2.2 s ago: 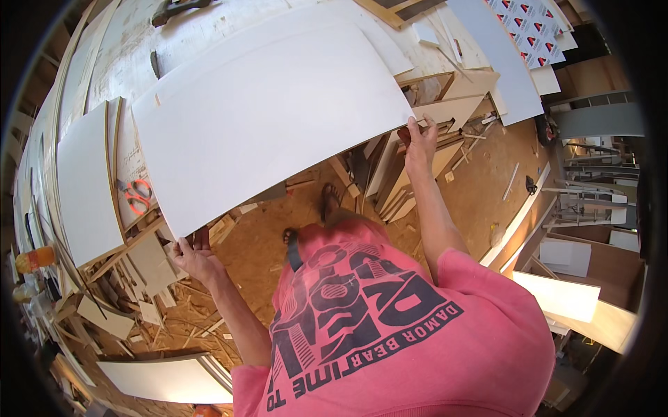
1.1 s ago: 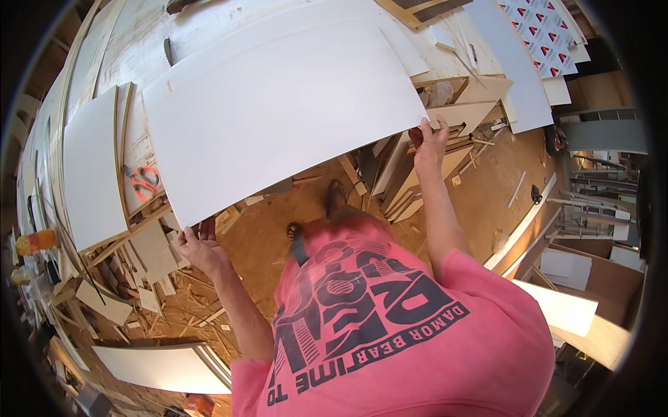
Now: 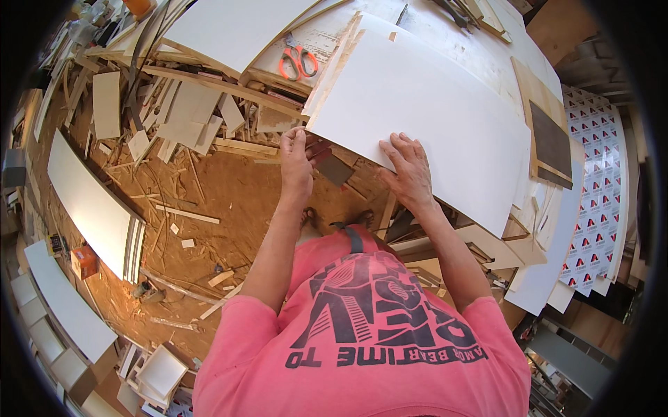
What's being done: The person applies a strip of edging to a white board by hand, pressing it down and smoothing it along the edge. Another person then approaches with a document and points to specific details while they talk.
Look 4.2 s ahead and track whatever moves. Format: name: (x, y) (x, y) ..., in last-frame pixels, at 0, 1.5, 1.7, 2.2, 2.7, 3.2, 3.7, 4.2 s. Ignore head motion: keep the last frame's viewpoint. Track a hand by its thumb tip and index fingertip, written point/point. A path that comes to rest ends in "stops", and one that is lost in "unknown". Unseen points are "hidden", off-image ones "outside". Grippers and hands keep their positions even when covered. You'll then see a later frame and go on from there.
large white board: (412, 120) (429, 151) (429, 151) (432, 145) (428, 150) (431, 145) stops
small white block: (539, 196) (539, 196) (539, 196) (535, 190) (514, 264) (459, 227) (484, 246) (469, 232)
left hand: (306, 134)/(301, 129) (355, 113)/(361, 93) (426, 121)/(435, 104) (464, 140)/(478, 126) (458, 122)/(473, 111) (468, 134)/(480, 121) (467, 126)/(477, 112) (467, 129)/(478, 114)
right hand: (381, 169)/(385, 142) (531, 206)/(538, 204) (532, 199)/(542, 202) (529, 190)/(539, 192) (512, 271)/(512, 264) (451, 229)/(457, 228) (479, 245)/(480, 245) (463, 232)/(467, 233)

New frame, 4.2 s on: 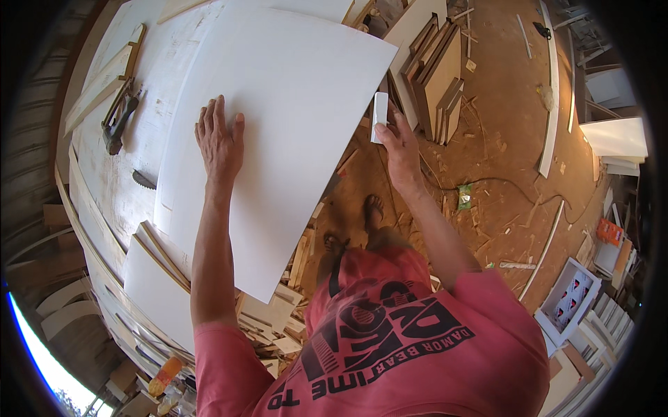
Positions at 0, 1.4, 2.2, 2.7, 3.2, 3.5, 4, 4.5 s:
large white board: (273, 130) (246, 167) (248, 171) (261, 158) (262, 148) (257, 154) (252, 164) (235, 168)
small white block: (380, 117) (281, 317) (294, 284) (362, 134) (397, 54) (350, 153) (276, 328) (391, 195)
left hand: (240, 115)/(219, 97) (231, 173)/(206, 149) (232, 176)/(207, 151) (234, 184)/(213, 157) (232, 190)/(212, 163) (231, 182)/(211, 157) (228, 171)/(206, 147) (258, 222)/(242, 198)
right hand: (379, 127)/(384, 104) (295, 319)/(291, 294) (301, 288)/(307, 262) (367, 136)/(369, 115) (399, 59)/(395, 49) (358, 159)/(355, 134) (291, 329)/(278, 307) (400, 209)/(417, 159)

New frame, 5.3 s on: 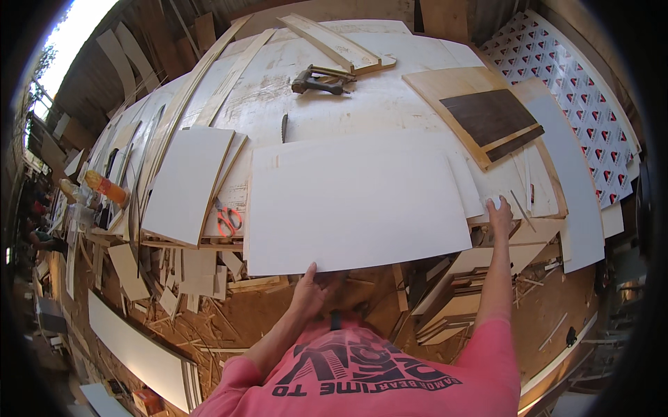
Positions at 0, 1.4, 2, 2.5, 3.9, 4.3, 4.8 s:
large white board: (355, 206) (370, 193) (356, 193) (360, 186) stops
left hand: (313, 263)/(324, 261) (313, 159)/(315, 169) (312, 191)/(311, 173) (338, 197)/(334, 177) (356, 202)/(346, 187) stops
right hand: (490, 200)/(502, 197) (411, 299)/(417, 291) (376, 292)/(379, 295) (490, 173)/(491, 166) (489, 164)/(489, 151) (489, 164)/(485, 150) (492, 160)/(487, 150)

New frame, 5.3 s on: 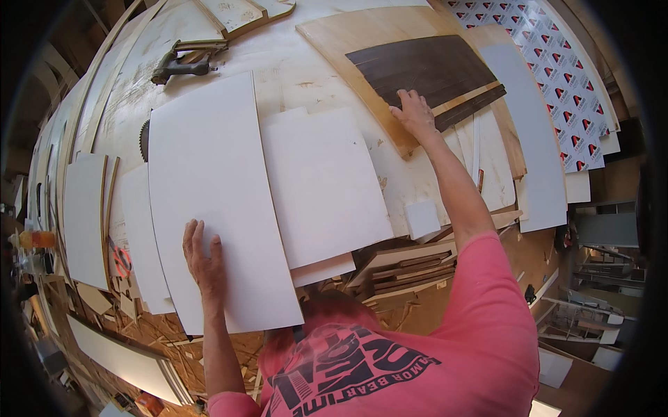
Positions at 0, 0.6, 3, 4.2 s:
large white board: (217, 203) (219, 203) (197, 284) (197, 284)
long dark edging strip: hidden hidden outside (250, 323)
left hand: (213, 240)/(200, 224) (213, 241)/(200, 226) outside (205, 322)/(214, 321)
right hand: (393, 109)/(400, 93) (380, 94)/(385, 76) unknown

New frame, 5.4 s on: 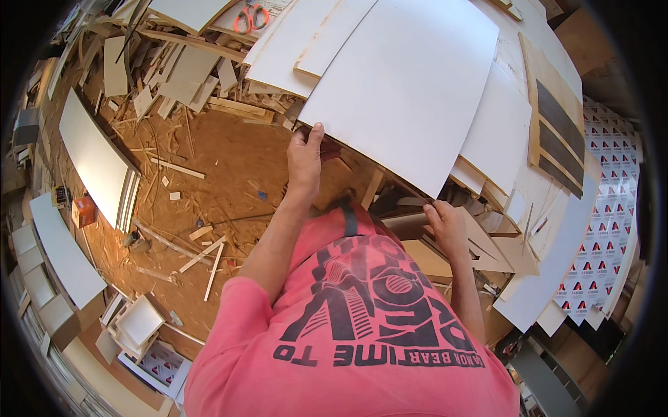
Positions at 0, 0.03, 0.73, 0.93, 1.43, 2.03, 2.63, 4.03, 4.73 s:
left hand: (318, 123)/(325, 130) (317, 123)/(325, 129) (314, 122)/(321, 128) (315, 122)/(320, 127) (315, 124)/(323, 126) (300, 118)/(321, 122) (296, 128)/(297, 113) (357, 160)/(377, 131) (421, 197)/(435, 190)

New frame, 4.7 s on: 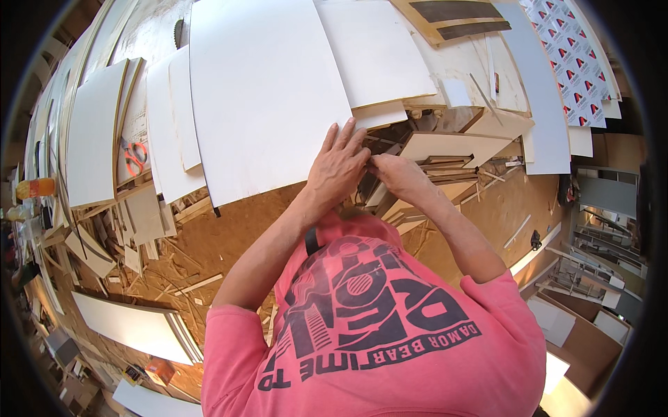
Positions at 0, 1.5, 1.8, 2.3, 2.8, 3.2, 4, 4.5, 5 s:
large white board: (266, 94) (273, 66) (273, 66) (273, 66) (273, 66) (273, 66) (273, 66) (268, 88) (276, 92)
small white block: (456, 92) (456, 92) (456, 92) (456, 92) (456, 92) (456, 92) (452, 88) (452, 143) (355, 185)
short dark edging offcut: hidden (464, 105) (482, 127) (458, 88) (477, 78) (479, 72) (492, 95) (492, 95) hidden
left hand: (360, 168)/(366, 153) (461, 124)/(448, 127) (472, 136)/(463, 136) (462, 98)/(452, 83) (365, 56)/(353, 44) (307, 97)/(299, 85) (314, 92)/(307, 78) (254, 101)/(249, 76) (258, 104)/(261, 74)
right hand: (372, 170)/(377, 167) (505, 85)/(499, 72) (535, 129)/(528, 125) (444, 149)/(447, 122) (471, 98)/(485, 91) (485, 94)/(487, 94) (446, 98)/(458, 84) (455, 145)/(451, 135) (358, 187)/(376, 175)

